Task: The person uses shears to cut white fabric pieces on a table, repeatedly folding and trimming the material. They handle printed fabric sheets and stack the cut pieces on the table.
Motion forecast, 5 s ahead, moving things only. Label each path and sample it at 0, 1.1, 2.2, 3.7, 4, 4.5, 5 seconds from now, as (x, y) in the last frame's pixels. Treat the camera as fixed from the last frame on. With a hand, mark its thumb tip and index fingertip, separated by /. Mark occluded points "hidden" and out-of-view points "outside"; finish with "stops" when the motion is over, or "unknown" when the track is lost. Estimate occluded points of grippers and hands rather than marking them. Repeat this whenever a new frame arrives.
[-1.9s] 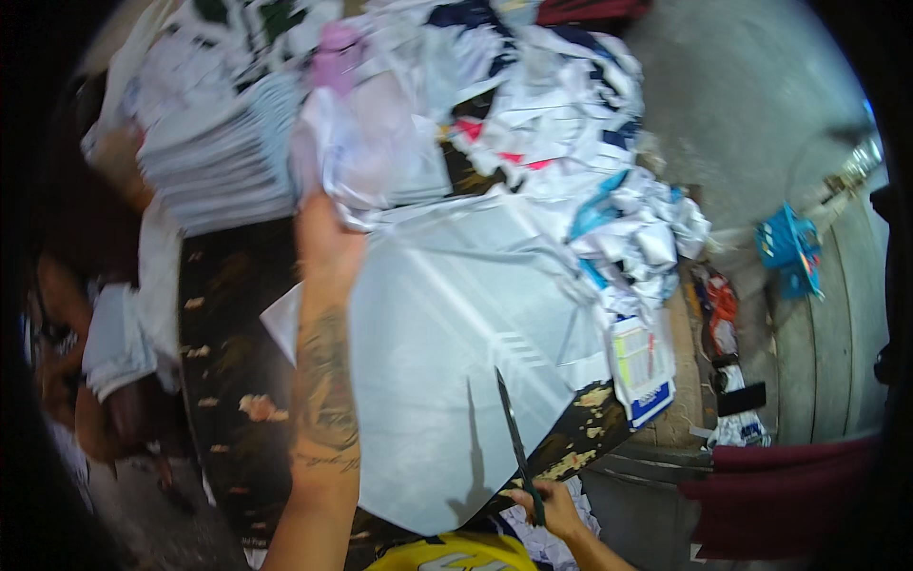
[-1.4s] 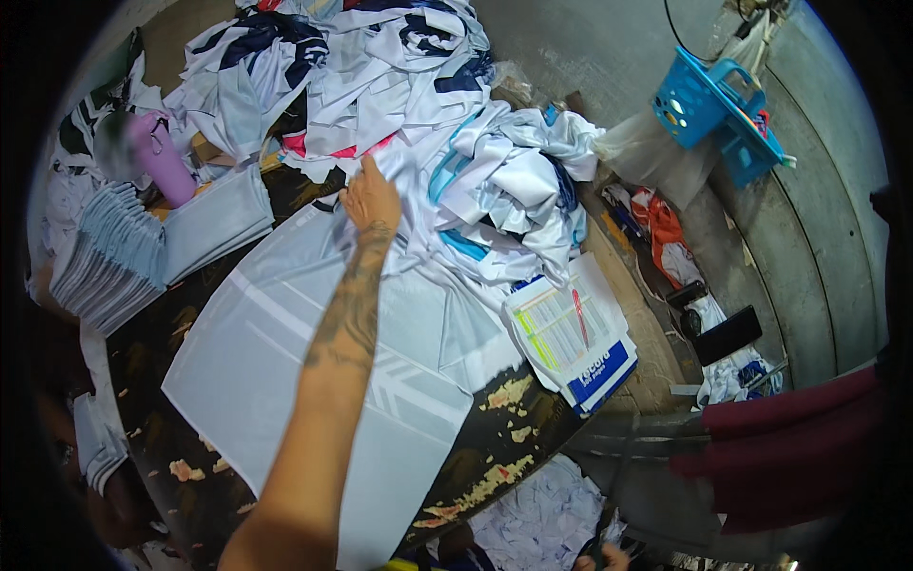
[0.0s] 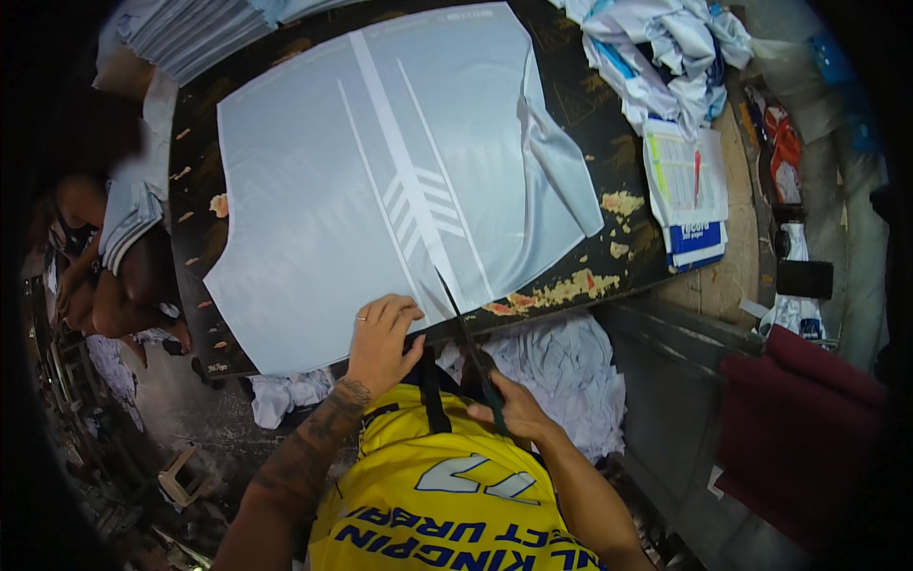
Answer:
large shears with dark green handles: (472, 354) (433, 241) (374, 81) (630, 223) stops
pale blue-grey striped shorts panel: (302, 214) (313, 203) (313, 203) (313, 203) (313, 203) (313, 203) (345, 232)
pale blue-grey shorts panel with number 8: (492, 157) (510, 156) (510, 156) (159, 338) (283, 265) (347, 224) (350, 231)
left hand: (419, 338)/(418, 318) (414, 359)/(419, 325) (410, 315)/(414, 307) unknown
right hand: (469, 411)/(484, 389) (424, 301)/(458, 332) (365, 117)/(403, 148) (348, 462)/(334, 446) (381, 351)/(392, 349) (448, 308)/(469, 293) (491, 306)/(489, 296)

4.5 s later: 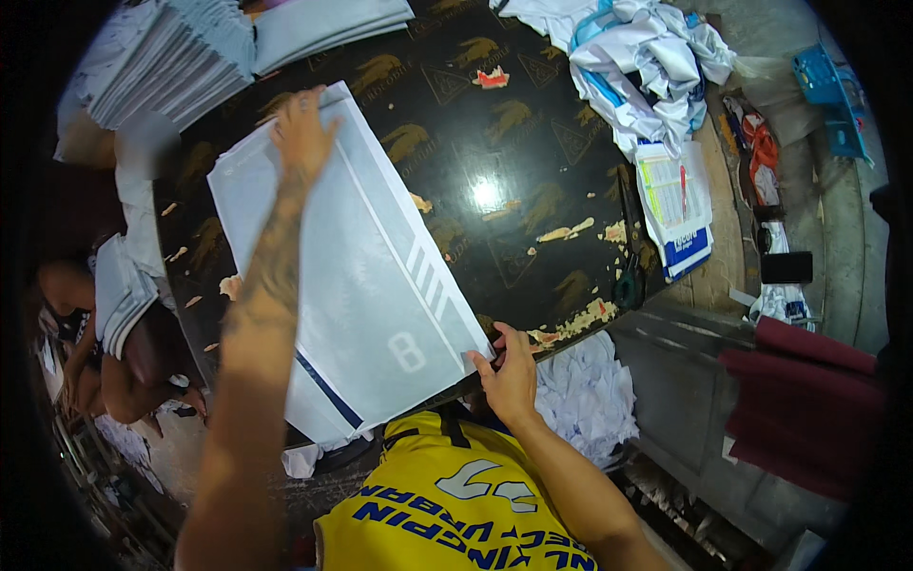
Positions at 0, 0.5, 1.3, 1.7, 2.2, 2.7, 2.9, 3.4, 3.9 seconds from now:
pale blue-grey striped shorts panel: (242, 186) (367, 312) (368, 293) (544, 102) (513, 225) (460, 227) (256, 150) (150, 47) (134, 50)
pale blue-grey shorts panel with number 8: (357, 278) (369, 293) (381, 299) (527, 115) (501, 221) (460, 223) (266, 148) (149, 47) (134, 50)
left hand: (339, 120)/(319, 94) (370, 453)/(360, 440) (398, 201)/(400, 172) (378, 180)/(398, 143) (421, 247)/(417, 236) (400, 254)/(371, 245) (166, 189)/(133, 185) (112, 86)/(98, 91) (251, 148)/(229, 143)
right hand: (479, 353)/(496, 336) (532, 357)/(528, 347) (491, 297)/(498, 308) (646, 254)/(654, 235) (595, 246)/(592, 243) (562, 201)/(580, 171) (380, 3)/outside outside outside

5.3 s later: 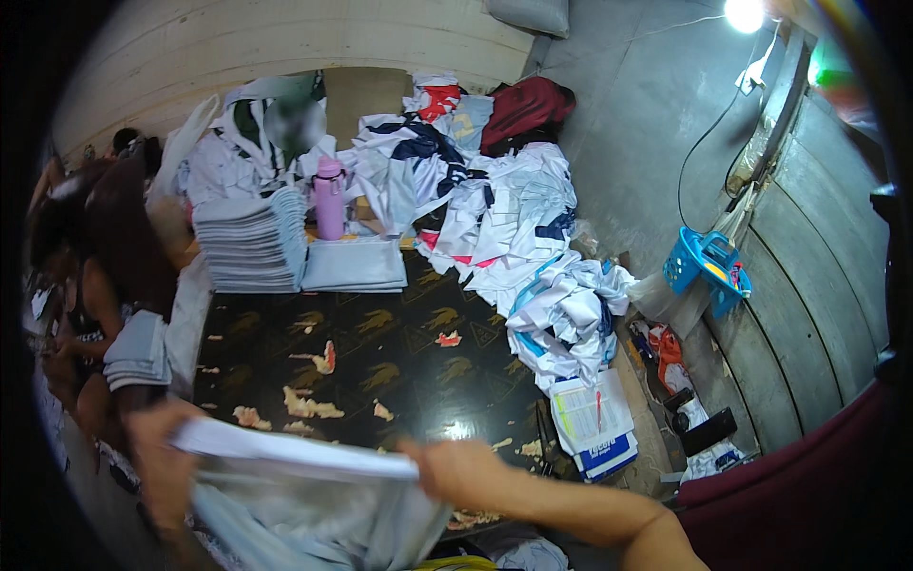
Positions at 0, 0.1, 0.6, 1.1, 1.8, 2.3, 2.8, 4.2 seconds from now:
large shears with dark green handles: (544, 447) (544, 447) (544, 447) (544, 447) hidden hidden (554, 525) (383, 486)
navy printed fabric sheet with number 9: (307, 500) (253, 449) (327, 392) outside (363, 449) (363, 397) (362, 402) (372, 388)
navy printed fabric piece with lettering: hidden hidden (175, 546) (330, 473) (259, 505) (260, 488) (294, 499) (265, 497)
left hand: (187, 425)/(188, 416) (71, 363)/(71, 346) outside (227, 513)/(193, 506) (249, 349)/(223, 322) (374, 500)/(360, 477) (443, 541)/(440, 539) (466, 553)/(461, 541)
right hand: (422, 458)/(412, 440) (405, 374)/(395, 357) (507, 378)/(485, 361) (465, 539)/(462, 501) (439, 446)/(460, 412) (530, 500)/(550, 479) (573, 553)/(578, 543) (402, 516)/(433, 512)

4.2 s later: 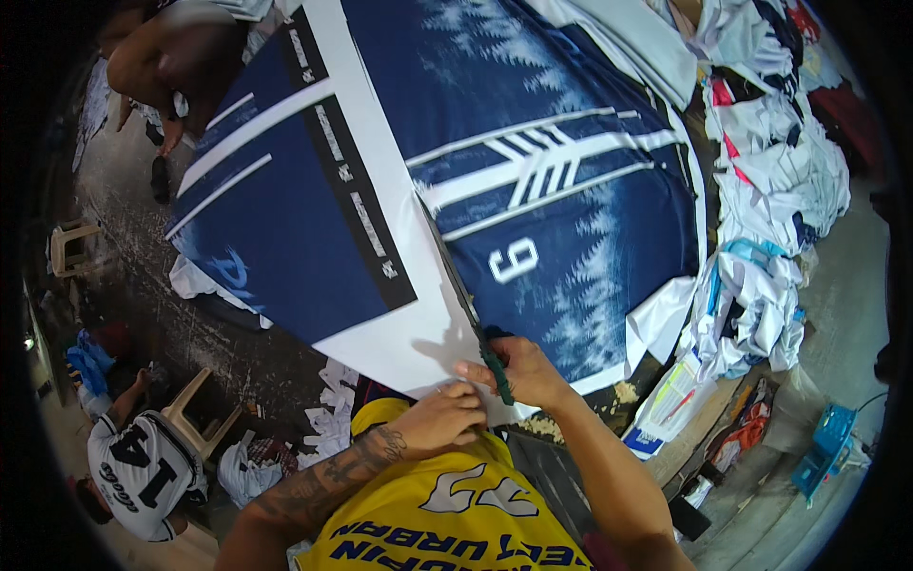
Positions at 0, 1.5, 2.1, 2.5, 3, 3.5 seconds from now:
large shears with dark green handles: (468, 311) (345, 34) (671, 396) (665, 422) stops
navy printed fabric piece with lettering: (292, 214) (275, 185) (304, 201) (439, 498) (691, 500) (611, 191)
left hand: (474, 442)/(480, 424) (348, 124)/(314, 87) (184, 129)/(187, 123) (411, 504)/(426, 477) (681, 113)/(718, 103) (410, 17)/(450, 9)
right hand: (459, 374)/(488, 376) (331, 64)/(374, 110) (631, 408)/(642, 412) (510, 522)/(560, 474) unknown

